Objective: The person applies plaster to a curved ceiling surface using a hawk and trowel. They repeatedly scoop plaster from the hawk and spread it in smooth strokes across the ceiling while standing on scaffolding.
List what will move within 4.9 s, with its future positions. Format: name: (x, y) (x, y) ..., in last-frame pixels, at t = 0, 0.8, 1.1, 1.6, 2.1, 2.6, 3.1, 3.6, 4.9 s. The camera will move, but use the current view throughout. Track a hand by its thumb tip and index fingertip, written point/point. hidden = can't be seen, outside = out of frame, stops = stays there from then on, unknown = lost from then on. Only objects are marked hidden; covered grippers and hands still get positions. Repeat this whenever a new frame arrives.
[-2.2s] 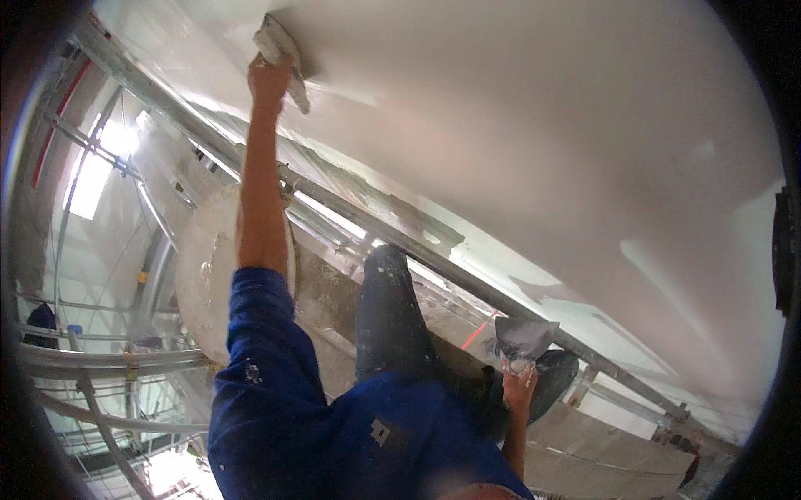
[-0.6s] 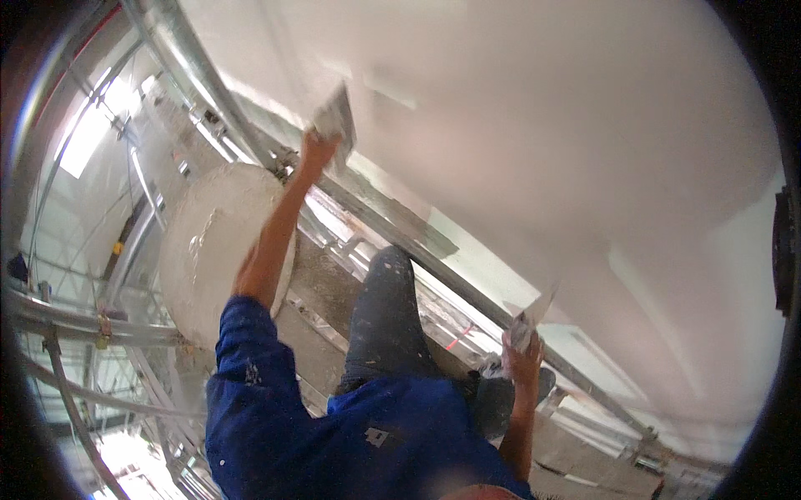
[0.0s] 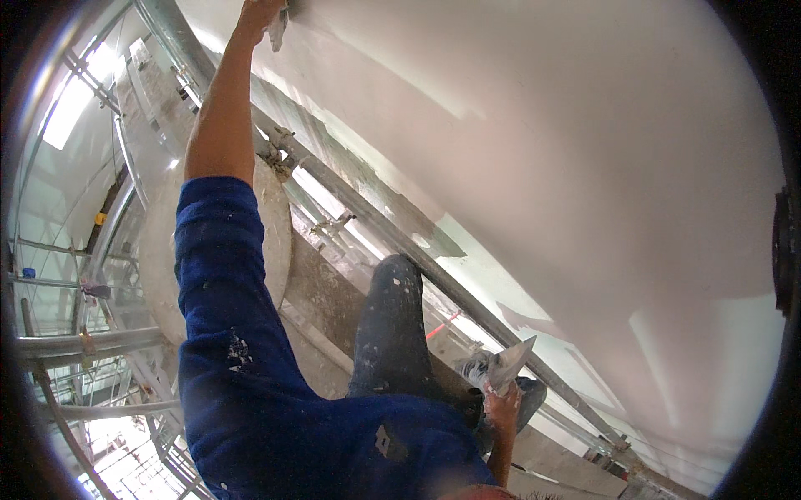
wide rectangular plastering spatula: (278, 22) (597, 200) (660, 320) (533, 389) (293, 303) (286, 310) (289, 311) (285, 300) (292, 297)
triangular putty knife: (509, 362) (513, 382) (527, 394) (555, 329) (352, 141) (304, 63) (310, 52) (323, 99) (314, 66)
left hand: outside (591, 233)/(589, 212) (645, 347)/(656, 329) (505, 413)/(548, 404) (279, 315)/(283, 311) (269, 315)/(276, 313) (272, 317)/(280, 314) (269, 303)/(280, 294) (278, 302)/(288, 295)
right hand: (483, 398)/(488, 383) (487, 403)/(507, 396) (498, 415)/(511, 404) (518, 373)/(529, 360) (385, 182)/(400, 150) (335, 77)/(353, 62) (343, 62)/(360, 50) (353, 129)/(365, 113) (349, 91)/(361, 75)

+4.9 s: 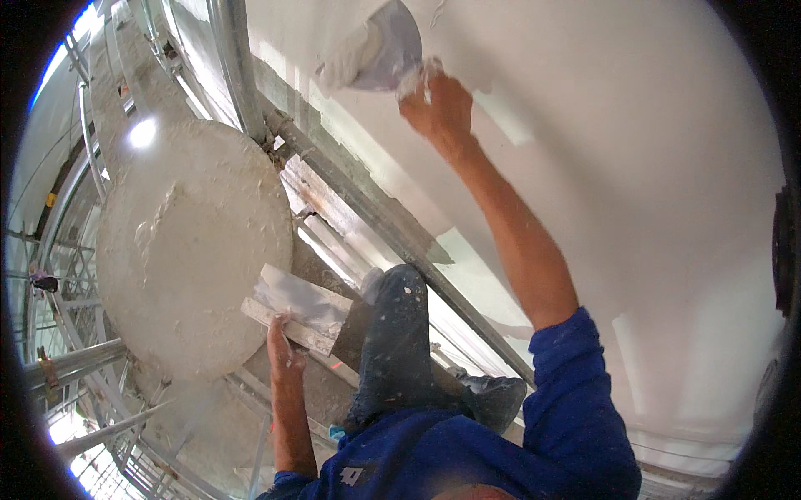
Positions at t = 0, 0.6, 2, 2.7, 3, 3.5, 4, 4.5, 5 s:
wide rectangular plastering spatula: (297, 309) (335, 21) (647, 357) (511, 294) (521, 372) (503, 309) outside outside (633, 161)
triangular putty knife: (378, 52) (498, 323) (510, 399) (557, 346) (569, 338) (482, 300) (465, 351) (467, 358) (489, 362)
left hand: (282, 315)/(290, 306) (348, 33)/(337, 23) (625, 374)/(639, 355) (505, 322)/(500, 306) (515, 358)/(520, 344) (491, 304)/(486, 280) outside outside (627, 183)/(621, 159)
right hand: (413, 91)/(428, 78) (482, 350)/(492, 337) (489, 415)/(494, 407) (533, 374)/(542, 367) (541, 358)/(556, 350) (485, 340)/(493, 330) (452, 379)/(453, 370) (456, 384)/(455, 375) (474, 386)/(478, 380)

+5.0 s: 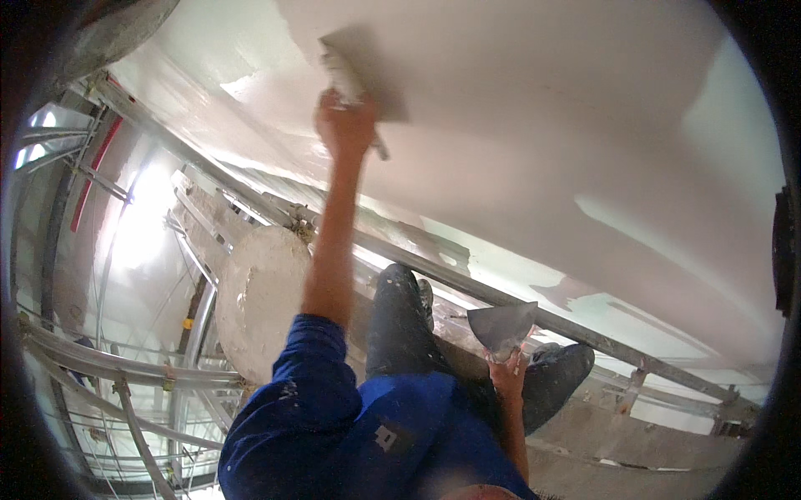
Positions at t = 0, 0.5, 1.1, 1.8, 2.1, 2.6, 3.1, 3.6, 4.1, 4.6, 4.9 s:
wide rectangular plastering spatula: (350, 85) (690, 189) (442, 290) (247, 112) (265, 119) (466, 93) (617, 237) (403, 254) (234, 111) (274, 104) (391, 79)
triangular putty knife: (502, 327) (554, 354) (523, 280) (524, 328) (521, 323) (531, 348) (573, 347) (512, 305) (529, 312) (515, 319) (532, 336)
left hand: (366, 98)/(348, 94) (677, 229)/(669, 190) (433, 320)/(458, 298) (245, 101)/(240, 93) (274, 119)/(266, 113) (501, 136)/(455, 99) (598, 284)/(612, 251) (401, 272)/(412, 246) (239, 111)/(237, 109) (288, 108)/(278, 108) (429, 108)/(393, 103)
right hand: (495, 359)/(489, 349) (523, 379)/(531, 370) (508, 332)/(514, 317) (494, 358)/(504, 344) (493, 362)/(502, 342) (506, 376)/(515, 363) (546, 379)/(551, 363) (496, 316)/(507, 297) (504, 339)/(515, 338) (494, 345)/(504, 339) (505, 363)/(513, 358)

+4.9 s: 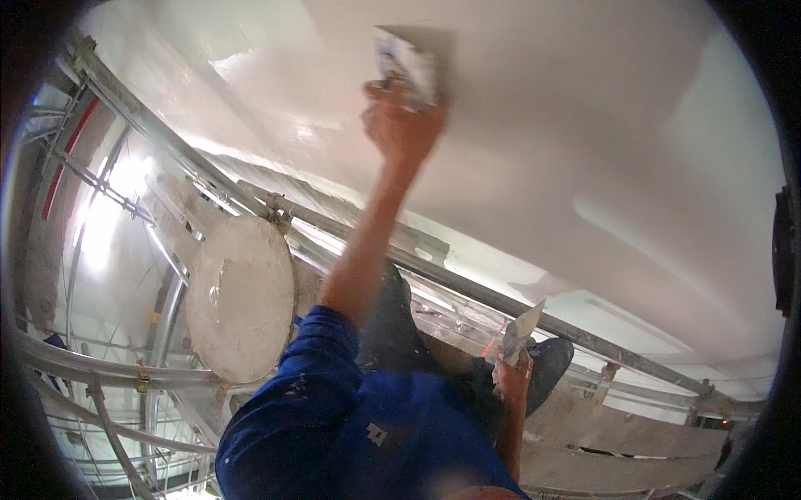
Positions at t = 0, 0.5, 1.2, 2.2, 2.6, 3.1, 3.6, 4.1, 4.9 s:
wide rectangular plastering spatula: (405, 67) (671, 216) (446, 266) (383, 266) (380, 272) (383, 268) (386, 273) (384, 271) (355, 239)
triangular putty knife: (521, 331) (567, 360) (500, 268) (520, 143) (533, 131) (550, 148) (547, 115) (528, 194) (473, 261)
left hand: (440, 101)/(405, 92) (663, 252)/(659, 219) (436, 284)/(444, 265) (354, 259)/(379, 238) (352, 264)/(375, 248) (357, 266)/(378, 253) (361, 265)/(380, 255) (358, 268)/(375, 259) (351, 247)/(361, 223)
right hand: (494, 357)/(501, 352) (535, 382)/(547, 368) (486, 303)/(492, 287) (545, 184)/(571, 172) (557, 179)/(576, 186) (559, 201)/(580, 187) (559, 172)/(576, 169) (531, 243)/(558, 221) (449, 297)/(467, 269)

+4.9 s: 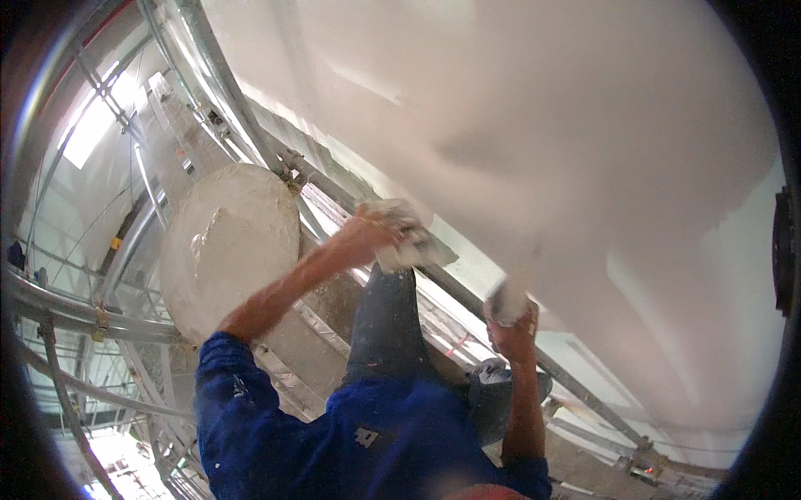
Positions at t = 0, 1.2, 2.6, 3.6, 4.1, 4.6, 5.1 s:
wide rectangular plastering spatula: (407, 237) (592, 151) (501, 304) (624, 172) (395, 111) (425, 208) (719, 244)
triangular putty knife: (513, 290) (513, 358) (527, 314) (499, 323) (479, 314) (492, 303) (513, 336)
left hand: (399, 244)/(420, 224) (592, 198)/(582, 157) (482, 269)/(497, 274) (604, 196)/(641, 212) (395, 128)/(397, 112) (402, 233)/(438, 226) (714, 240)/(733, 248)
right hand: (482, 318)/(504, 295) (487, 381)/(502, 378) (522, 328)/(527, 314) (486, 349)/(499, 344) (471, 348)/(462, 334) (465, 338)/(471, 322) (479, 366)/(488, 358)

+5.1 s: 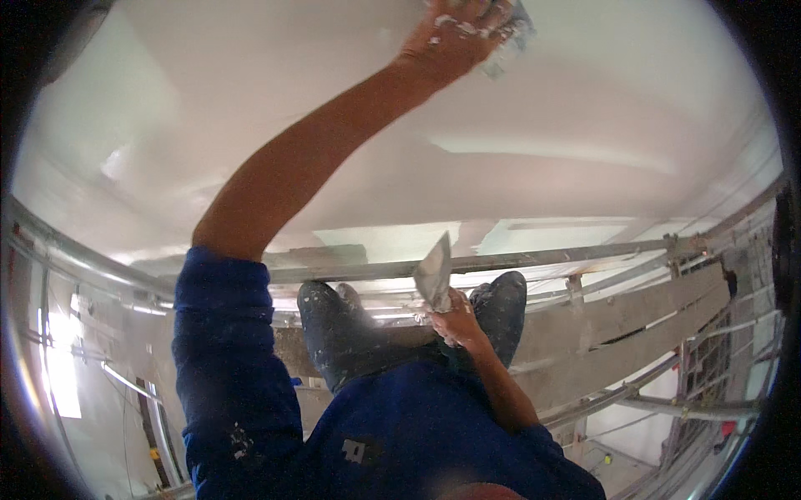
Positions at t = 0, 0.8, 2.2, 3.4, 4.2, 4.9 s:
wide rectangular plastering spatula: (498, 30) (189, 156) (154, 174) (181, 140) (126, 189) (340, 118)
triangular putty knife: (436, 271) (408, 279) (407, 272) (432, 279) (419, 281) (468, 295)
left hand: (488, 33)/(519, 17) (198, 179)/(206, 162) (160, 194)/(149, 182) (197, 166)/(203, 145) (137, 200)/(125, 191) (371, 144)/(332, 123)
right hand: (429, 316)/(431, 305) (406, 312)/(410, 305) (404, 317)/(397, 302) (434, 327)/(431, 312) (424, 324)/(423, 310) (463, 336)/(458, 323)

